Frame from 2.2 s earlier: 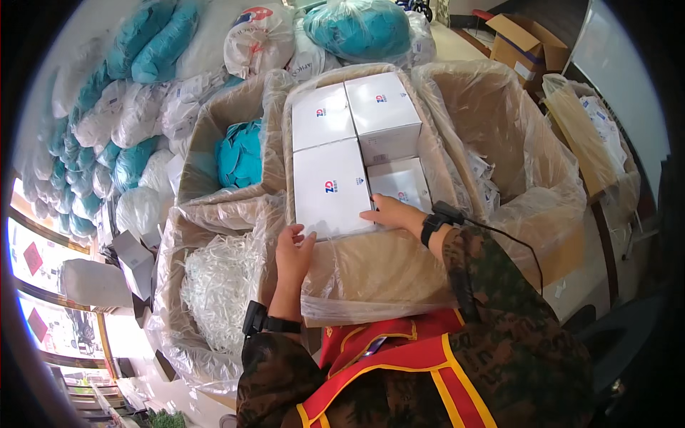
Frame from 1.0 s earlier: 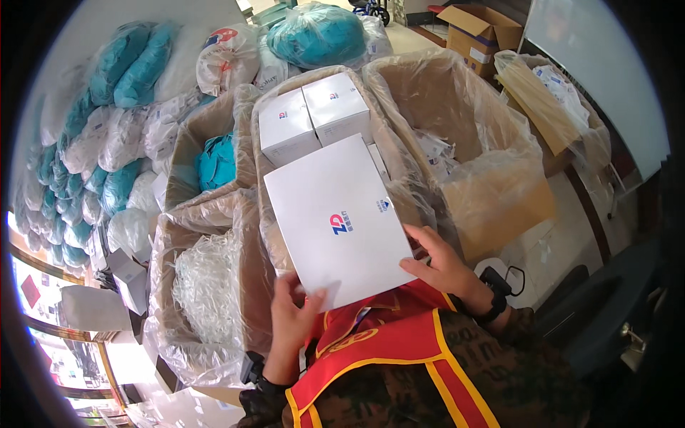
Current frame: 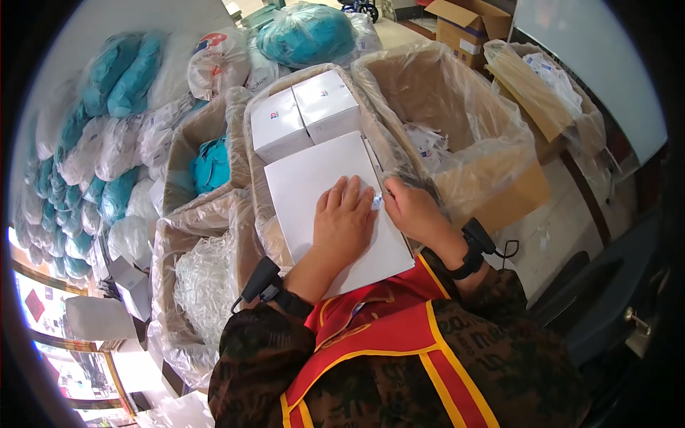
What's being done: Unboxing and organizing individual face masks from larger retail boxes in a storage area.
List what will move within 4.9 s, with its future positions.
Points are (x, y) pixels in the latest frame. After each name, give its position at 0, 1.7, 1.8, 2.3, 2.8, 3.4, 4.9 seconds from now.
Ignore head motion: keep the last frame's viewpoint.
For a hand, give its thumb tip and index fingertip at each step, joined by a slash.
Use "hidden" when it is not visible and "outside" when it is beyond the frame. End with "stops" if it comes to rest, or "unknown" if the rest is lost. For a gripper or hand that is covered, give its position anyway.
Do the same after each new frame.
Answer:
white retail mask box: (335, 214) (351, 230) (353, 228) (356, 228) (349, 223) (344, 224) (356, 224)
left hand: (371, 213)/(372, 189) (242, 279)/(256, 252) (288, 273)/(285, 245) (309, 241)/(300, 222) (310, 238)/(276, 212) (280, 160)/(277, 164) (339, 163)/(324, 142)
right hand: (385, 195)/(388, 189) (411, 188)/(409, 186) (409, 188)/(407, 184) (406, 198)/(408, 180) (379, 191)/(362, 163) (381, 239)/(364, 194) (374, 260)/(360, 230)

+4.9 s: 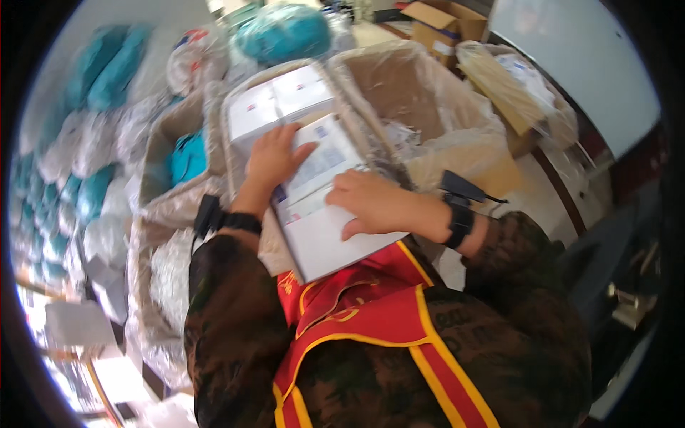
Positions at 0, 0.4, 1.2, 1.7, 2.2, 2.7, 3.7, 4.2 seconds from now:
white printed mask packet: hidden (340, 223) (340, 223) (340, 240) (336, 242) (336, 243) (339, 253) (334, 259)
left hand: (313, 145)/(298, 127) (307, 140)/(293, 124) (298, 150)/(285, 120) (287, 232)/(271, 210) (301, 231)/(299, 227) (289, 227)/(290, 228) (289, 243)/(284, 236) (294, 243)/(291, 240)
right hand: (349, 236)/(334, 206) (371, 310)/(373, 295) (360, 283)/(352, 272) (327, 225)/(321, 206) (314, 229)/(315, 217) (308, 233)/(307, 230) (316, 233)/(317, 226) (312, 238)/(311, 230)

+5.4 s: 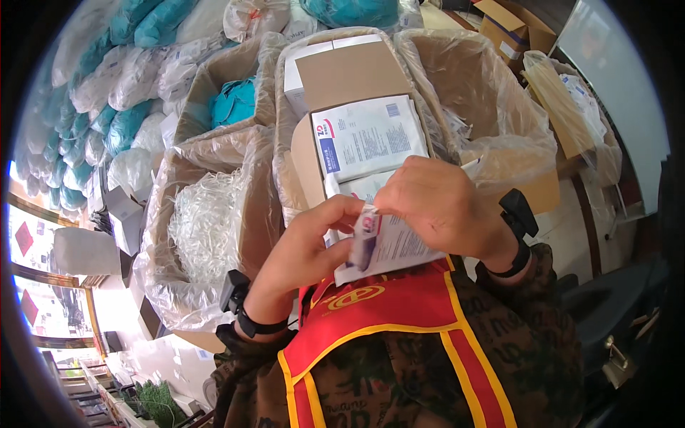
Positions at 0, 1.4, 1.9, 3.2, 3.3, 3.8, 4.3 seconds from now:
white printed mask packet: (394, 235) (519, 110) (471, 129) stops
teal folded face masks: hidden (319, 155) (366, 172) (257, 269) (276, 269) (327, 265) (342, 267)
left hand: (356, 248)/(365, 212) (290, 170)/(272, 157) (328, 184)/(313, 178) (205, 203)/(222, 234) (239, 199)/(250, 228) (339, 205)/(336, 200) (340, 202)/(335, 206)
right hand: (396, 212)/(389, 206) (540, 131)/(543, 123) (401, 171)/(405, 138) (376, 196)/(373, 172) (376, 198)/(373, 173) (386, 209)/(386, 192) (380, 203)/(382, 196)

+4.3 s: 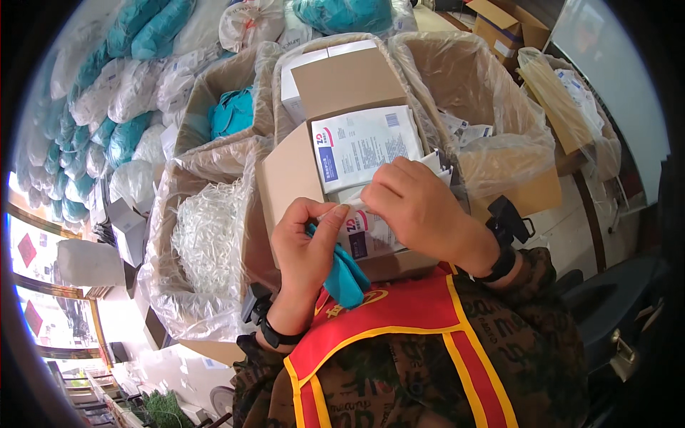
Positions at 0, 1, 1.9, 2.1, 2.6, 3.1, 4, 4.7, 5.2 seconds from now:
bunch of white mask packets: (385, 214) (373, 226) (393, 241) (391, 242) (382, 221) (394, 216) (389, 206) (365, 215) (378, 225)
teal folded face masks: (344, 274) (302, 248) (346, 276) (346, 279) (313, 255) (335, 276) (300, 253) (318, 296) (318, 297)
left hand: (339, 210)/(334, 214) (296, 186)/(296, 191) (341, 210)/(341, 211) (346, 212)/(347, 213) (313, 186)/(313, 189) (346, 214)/(343, 211) (307, 196)/(299, 175) (351, 248)/(346, 213) (336, 224)/(313, 200)
right hand: (379, 209)/(380, 203) (397, 336)/(394, 329) (372, 224)/(374, 219) (376, 240)/(378, 236) (405, 315)/(404, 305) (391, 215)/(392, 212) (413, 238)/(416, 231) (389, 215)/(379, 177) (426, 215)/(431, 193)

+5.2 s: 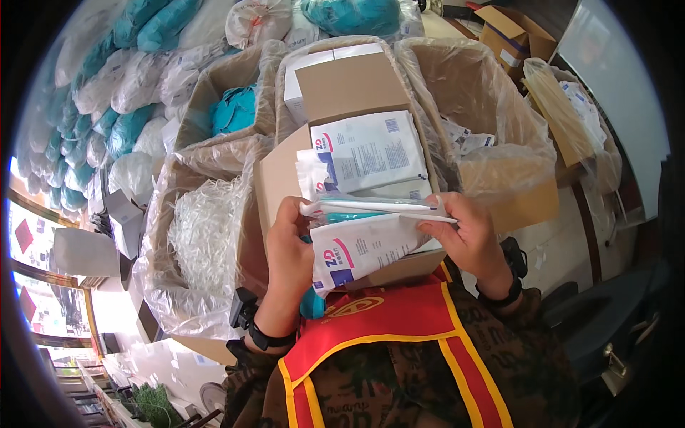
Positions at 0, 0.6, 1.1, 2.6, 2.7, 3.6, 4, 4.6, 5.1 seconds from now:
bunch of white mask packets: (375, 233) (382, 223) (380, 218) (386, 208) (386, 208) (404, 205) (398, 209) (377, 231) (408, 198)
teal folded face masks: (311, 301) (329, 290) (328, 288) (326, 280) (324, 278) (227, 270) (317, 295) (320, 296) (284, 265)
left hand: (333, 228)/(311, 203) (338, 236)/(331, 226) (338, 232)/(327, 217) (323, 222)/(323, 213) (321, 221)/(320, 212) (166, 220)/(184, 242) (339, 246)/(352, 239) (360, 241)/(357, 223) (276, 221)/(277, 209)
right hand: (424, 224)/(430, 202) (437, 216)/(440, 200) (437, 217)/(438, 202) (441, 211)/(441, 195) (440, 210)/(440, 195) (467, 199)/(467, 189) (459, 204)/(460, 192) (432, 226)/(428, 213) (477, 187)/(476, 167)

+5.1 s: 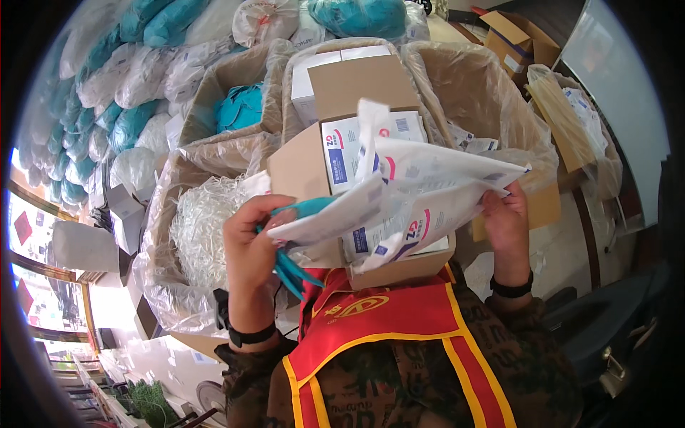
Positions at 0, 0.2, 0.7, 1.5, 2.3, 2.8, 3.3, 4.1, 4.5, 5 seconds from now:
bunch of white mask packets: (417, 198) (401, 194) (425, 156) (426, 196) (405, 229) (398, 232) (498, 145) (466, 135) stops
teal folded face masks: (293, 262) (316, 277) (252, 292) (267, 229) (328, 286) (336, 284) (274, 189) (363, 196) (342, 210) (338, 223)
left hand: (285, 218)/(287, 206) (325, 231)/(330, 222) (211, 261)/(218, 245) (222, 207)/(220, 197) (333, 231)/(336, 229) (345, 236)/(352, 206) (241, 176)/(243, 184) (345, 164)/(336, 179) (301, 145)/(312, 154) (293, 146)/(309, 168)
right hand: (483, 188)/(482, 169) (456, 197)/(452, 178) (472, 160)/(467, 148) (477, 193)/(475, 171) (459, 207)/(455, 195) (446, 218)/(442, 204) (532, 160)/(529, 149) (412, 141)/(402, 121) (376, 226)/(368, 193) (354, 238)/(345, 191)

